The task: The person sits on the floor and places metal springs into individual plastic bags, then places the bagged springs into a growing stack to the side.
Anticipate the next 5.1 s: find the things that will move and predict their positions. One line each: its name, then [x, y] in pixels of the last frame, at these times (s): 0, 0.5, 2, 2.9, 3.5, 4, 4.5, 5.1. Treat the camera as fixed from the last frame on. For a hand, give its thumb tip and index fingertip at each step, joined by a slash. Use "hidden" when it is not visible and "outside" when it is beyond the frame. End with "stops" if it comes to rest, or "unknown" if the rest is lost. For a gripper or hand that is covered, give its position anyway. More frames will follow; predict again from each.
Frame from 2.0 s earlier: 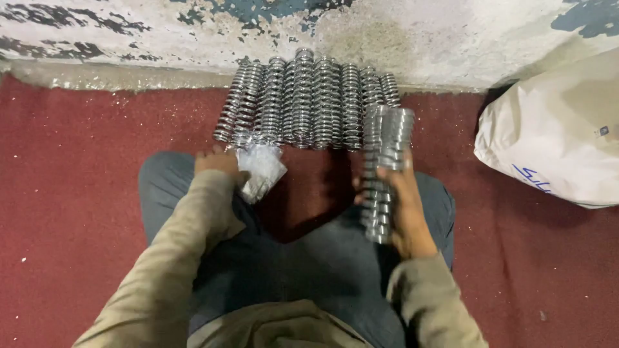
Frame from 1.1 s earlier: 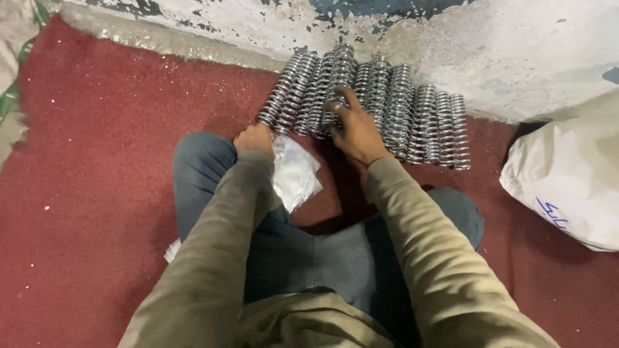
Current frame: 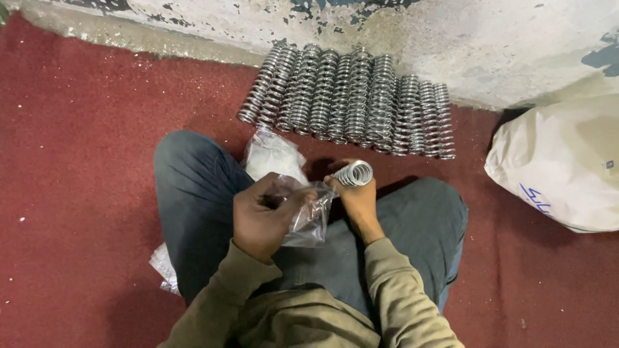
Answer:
chrome coil spring: [351, 175] [349, 180] [340, 197] [345, 214] [198, 192] [57, 192] [77, 202] [77, 202]
clear plastic bag: [305, 213] [352, 243] [341, 197] [345, 214] [193, 185] [46, 191] [72, 201] [72, 201]
chrome coil spring: hidden hidden hidden hidden [368, 101] [377, 96] [364, 170] [354, 177]
left hand: [300, 184]/[300, 185] [343, 217]/[353, 214] [321, 194]/[330, 175] [360, 202]/[353, 212] [231, 198]/[169, 152] [120, 168]/[49, 178] [243, 135]/[243, 134] [338, 191]/[341, 184]
right hand: [322, 180]/[335, 162] [381, 212]/[379, 206] [357, 184]/[354, 173] [356, 216]/[358, 216] [299, 244]/[293, 209] [372, 141]/[369, 111] [388, 159]/[381, 143] [401, 197]/[399, 199]

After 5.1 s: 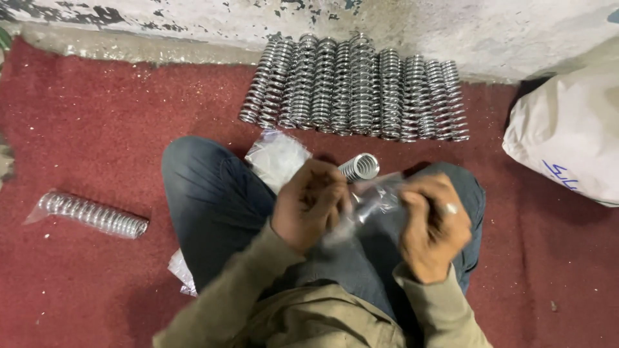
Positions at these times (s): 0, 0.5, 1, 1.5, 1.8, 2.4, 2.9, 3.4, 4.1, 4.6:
chrome coil spring: [356, 169] [356, 169] [358, 165] [343, 167] [330, 183] [333, 195] [68, 255] [83, 229] stops
clear plastic bag: [366, 205] [347, 255] [349, 184] [344, 162] [330, 179] [331, 193] [57, 255] [79, 228] stops
chrome coil spring: hidden hidden hidden hidden hidden hidden hidden [365, 90] [349, 173] [349, 167]
clear plastic bag: hidden hidden hidden hidden hidden hidden hidden hidden [290, 135] [360, 256]
left hand: [340, 185]/[343, 177] [343, 212]/[348, 234] [330, 163]/[329, 165] [341, 190]/[328, 164] [347, 232]/[322, 190] [337, 225]/[320, 191] [104, 239]/[45, 263] [186, 158]/[169, 142] [275, 128]/[271, 121] [356, 216]/[365, 217]
right hand: [404, 187]/[403, 189] [376, 215]/[374, 226] [355, 168]/[353, 167] [339, 202]/[347, 187] [345, 203]/[336, 199] [354, 207]/[339, 189] [331, 151]/[333, 137] [373, 105]/[379, 100] [325, 175]/[360, 139] [395, 201]/[397, 205]

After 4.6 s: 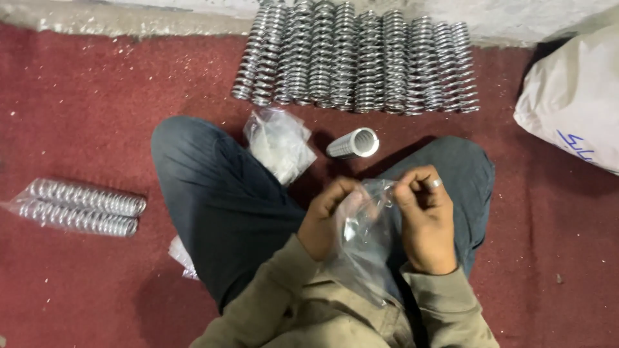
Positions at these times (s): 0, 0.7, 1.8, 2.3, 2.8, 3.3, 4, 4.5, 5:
chrome coil spring: [352, 144] [349, 145] [350, 181] [214, 191] [75, 236] stops
clear plastic bag: [366, 237] [345, 140] [352, 184] [206, 185] [67, 236] stops
chrome coil spring: hidden hidden hidden hidden [396, 62] [402, 114] [367, 141] [367, 141] [353, 142]
clear plastic bag: hidden hidden hidden hidden hidden hidden [367, 176] [367, 230] [366, 142]
left hand: [361, 195]/[370, 197] [320, 150]/[318, 142] [383, 180]/[375, 188] [240, 196]/[223, 170] [79, 233]/[44, 247] [255, 115]/[225, 113] [346, 164]/[345, 156] [350, 161]/[345, 164] [330, 139]/[325, 142]
right hand: [403, 180]/[405, 184] [351, 140]/[355, 143] [382, 189]/[388, 174] [293, 241]/[277, 202] [386, 110]/[384, 74] [436, 100]/[415, 86] [405, 152]/[393, 152] [386, 182]/[381, 185] [354, 142]/[359, 136]

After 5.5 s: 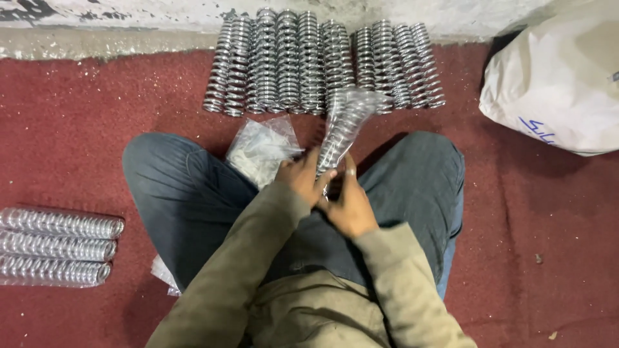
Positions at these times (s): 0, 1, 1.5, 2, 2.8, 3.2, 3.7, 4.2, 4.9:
chrome coil spring: [339, 140] [328, 185] [330, 179] [122, 240] [34, 290] stops
clear plastic bag: [344, 130] [330, 189] [325, 178] [114, 238] [34, 291] stops
chrome coil spring: hidden hidden hidden hidden [326, 125] [332, 149] [304, 149] [304, 149] [326, 136]
clear plastic bag: hidden hidden hidden hidden hidden hidden [303, 170] [318, 237] [327, 177]
left hand: [334, 174]/[320, 149] [361, 217]/[369, 166] [370, 194]/[375, 177] [168, 237]/[102, 245] [187, 194]/[174, 179] [259, 132]/[243, 125] [300, 176]/[257, 143] [303, 174]/[313, 195] [301, 133]/[305, 141]
right hand: [311, 194]/[344, 150] [342, 212]/[347, 209] [354, 201]/[357, 162] [301, 201]/[282, 182] [333, 149]/[333, 143] [308, 160]/[320, 138] [319, 140]/[317, 144] [335, 194]/[332, 197] [334, 125]/[341, 120]

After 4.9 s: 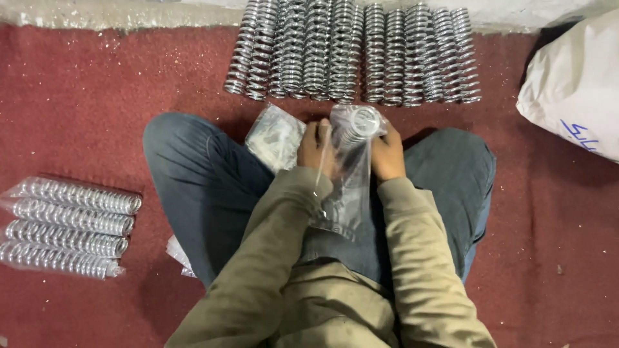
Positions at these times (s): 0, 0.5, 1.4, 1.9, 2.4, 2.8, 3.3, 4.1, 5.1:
chrome coil spring: [354, 129] [351, 130] [351, 159] [344, 193] [122, 191] [55, 280] [49, 287] stops
clear plastic bag: [348, 169] [344, 131] [354, 151] [341, 193] [117, 181] [51, 280] [46, 286] stops
chrome coil spring: hidden hidden hidden hidden hidden [345, 55] [364, 51] [348, 167] [348, 167]
clear plastic bag: hidden hidden hidden hidden hidden hidden hidden [348, 183] [341, 224]
left hand: [325, 122]/[327, 131] [329, 140]/[323, 142] [351, 205]/[335, 156] [391, 216]/[390, 206] [149, 222]/[144, 202] [88, 284]/[62, 295] [247, 120]/[229, 110] [335, 179]/[325, 179] [328, 168]/[335, 174]
right hand: [360, 116]/[367, 111] [356, 131]/[364, 129] [358, 177]/[350, 167] [387, 217]/[368, 176] [273, 230]/[261, 201] [343, 108]/[343, 56] [396, 55]/[377, 33] [364, 177]/[368, 170] [364, 175]/[363, 181]

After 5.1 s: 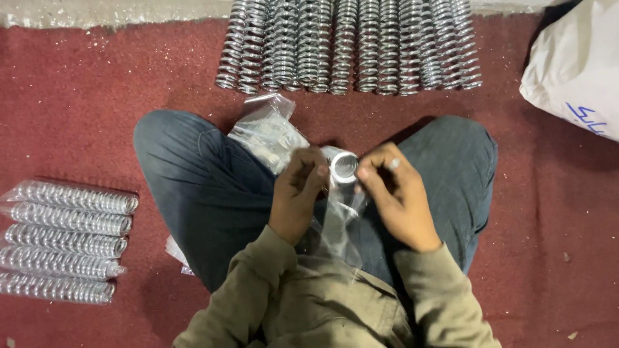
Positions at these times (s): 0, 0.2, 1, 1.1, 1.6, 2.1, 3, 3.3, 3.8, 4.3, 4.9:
chrome coil spring: [339, 164] [339, 164] [322, 145] [326, 145] [345, 153] [347, 122] [329, 201] [211, 171] [63, 181] stops
clear plastic bag: [337, 220] [343, 186] [296, 152] [300, 153] [351, 148] [353, 109] [324, 198] [208, 161] [52, 179] [62, 180] [62, 180]
chrome coil spring: hidden hidden hidden hidden hidden hidden hidden hidden hidden [320, 56] [340, 124]
left hand: [321, 164]/[328, 169] [328, 133]/[332, 129] [316, 152]/[316, 154] [312, 149]/[311, 147] [313, 160]/[307, 137] [345, 169]/[326, 143] [378, 212]/[365, 199] [319, 159]/[313, 155] [135, 194]/[111, 183] [179, 117]/[168, 115] [224, 100]/[229, 101]
right hand: [358, 169]/[358, 175] [364, 132]/[359, 140] [344, 146]/[349, 140] [345, 164]/[348, 117] [447, 130]/[415, 121] [319, 200]/[351, 152] [362, 202]/[352, 173] [303, 219]/[304, 189] [303, 121]/[318, 105] [334, 81]/[331, 81] [314, 141]/[330, 125]

